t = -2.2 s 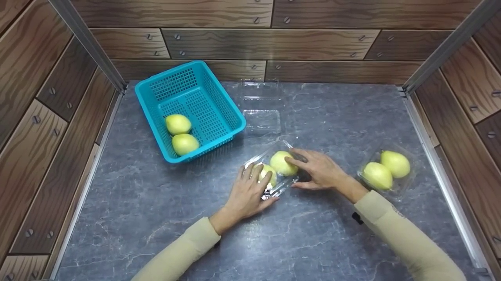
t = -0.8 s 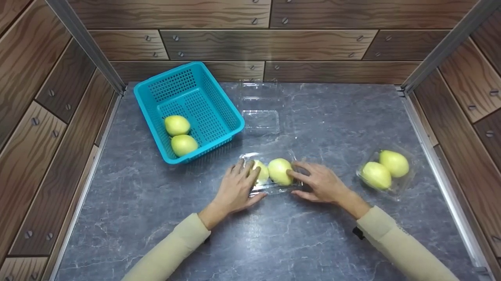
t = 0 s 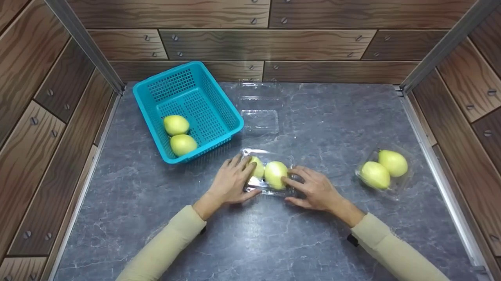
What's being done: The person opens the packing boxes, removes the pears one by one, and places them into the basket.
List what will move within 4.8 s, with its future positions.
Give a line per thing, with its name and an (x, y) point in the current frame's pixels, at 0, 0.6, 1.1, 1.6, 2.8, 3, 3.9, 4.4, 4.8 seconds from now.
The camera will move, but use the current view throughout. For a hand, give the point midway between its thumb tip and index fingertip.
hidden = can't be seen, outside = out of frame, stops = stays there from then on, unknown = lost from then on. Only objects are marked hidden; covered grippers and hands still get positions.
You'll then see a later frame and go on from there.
left hand: (266, 179) (250, 172) (240, 178) (245, 188) (261, 194) stops
right hand: (290, 191) (298, 188) (302, 179) (303, 179) (300, 182) (300, 183) (298, 188) stops

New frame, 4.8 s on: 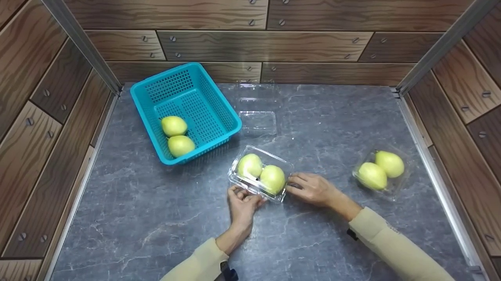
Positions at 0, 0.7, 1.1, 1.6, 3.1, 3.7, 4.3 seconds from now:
clear plastic clamshell box: (261, 174) (259, 172) (260, 172) (261, 173) (263, 171) (265, 168) (268, 166)
left hand: (260, 193) (258, 191) (258, 191) (257, 191) (250, 188) (240, 172) (244, 158)
right hand: (294, 190) (288, 196) (287, 197) (288, 196) (304, 176) (308, 172) (311, 167)

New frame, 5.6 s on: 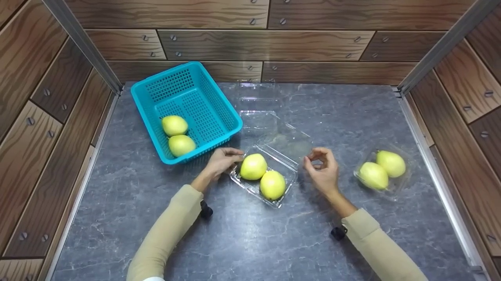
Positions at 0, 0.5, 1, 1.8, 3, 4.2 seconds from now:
clear plastic clamshell box: (272, 162) (273, 163) (275, 164) (273, 170) (272, 177) (272, 176)
yellow-green pear: (254, 167) (255, 171) (256, 176) (257, 186) (258, 191) (258, 190)
yellow-green pear: (272, 185) (276, 186) (279, 189) (283, 194) stops
left hand: (252, 160) (253, 166) (252, 173) (252, 185) (252, 192) (252, 190)
right hand: (314, 158) (315, 154) (313, 149) (308, 149) (299, 151) (301, 162)

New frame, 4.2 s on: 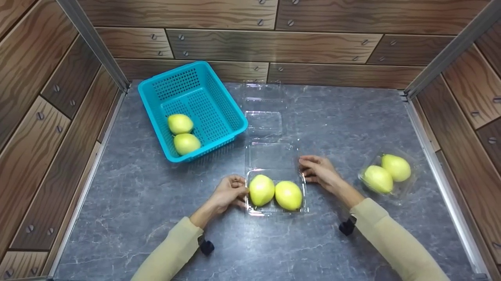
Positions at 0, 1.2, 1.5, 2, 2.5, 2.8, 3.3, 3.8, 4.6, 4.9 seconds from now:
left hand: (256, 191) (256, 190) (256, 190) (253, 183) (262, 184) (268, 191) (272, 197) stops
right hand: (305, 164) (307, 185) stops

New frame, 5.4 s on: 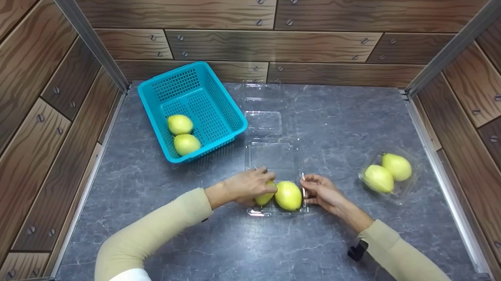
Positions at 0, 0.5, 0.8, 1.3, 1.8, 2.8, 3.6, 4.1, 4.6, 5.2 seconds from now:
yellow-green pear: (263, 190) (257, 181) (249, 171) (232, 151) (214, 131) (204, 127) stops
left hand: (270, 199) (265, 192) (259, 181) (243, 160) (227, 142) (220, 134) (223, 137) (224, 138) (223, 139) (229, 130)

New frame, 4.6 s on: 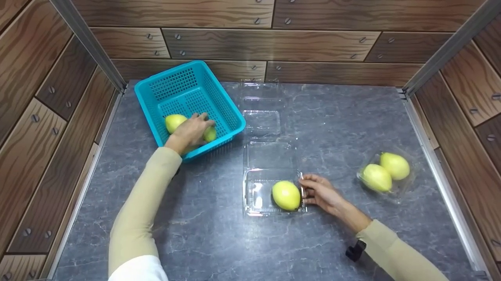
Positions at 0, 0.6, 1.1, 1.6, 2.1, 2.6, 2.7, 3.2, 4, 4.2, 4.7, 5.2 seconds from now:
yellow-green pear: (286, 195) (286, 195) (286, 195) (286, 195) (286, 195) (288, 196) (288, 196) (288, 196) (284, 196) (283, 194) (278, 187) (264, 170)
left hand: (221, 138) (227, 130) (253, 145) (274, 173) (288, 194) (296, 201) (296, 202) (297, 203) (291, 204) (289, 202) (284, 195) (272, 179)

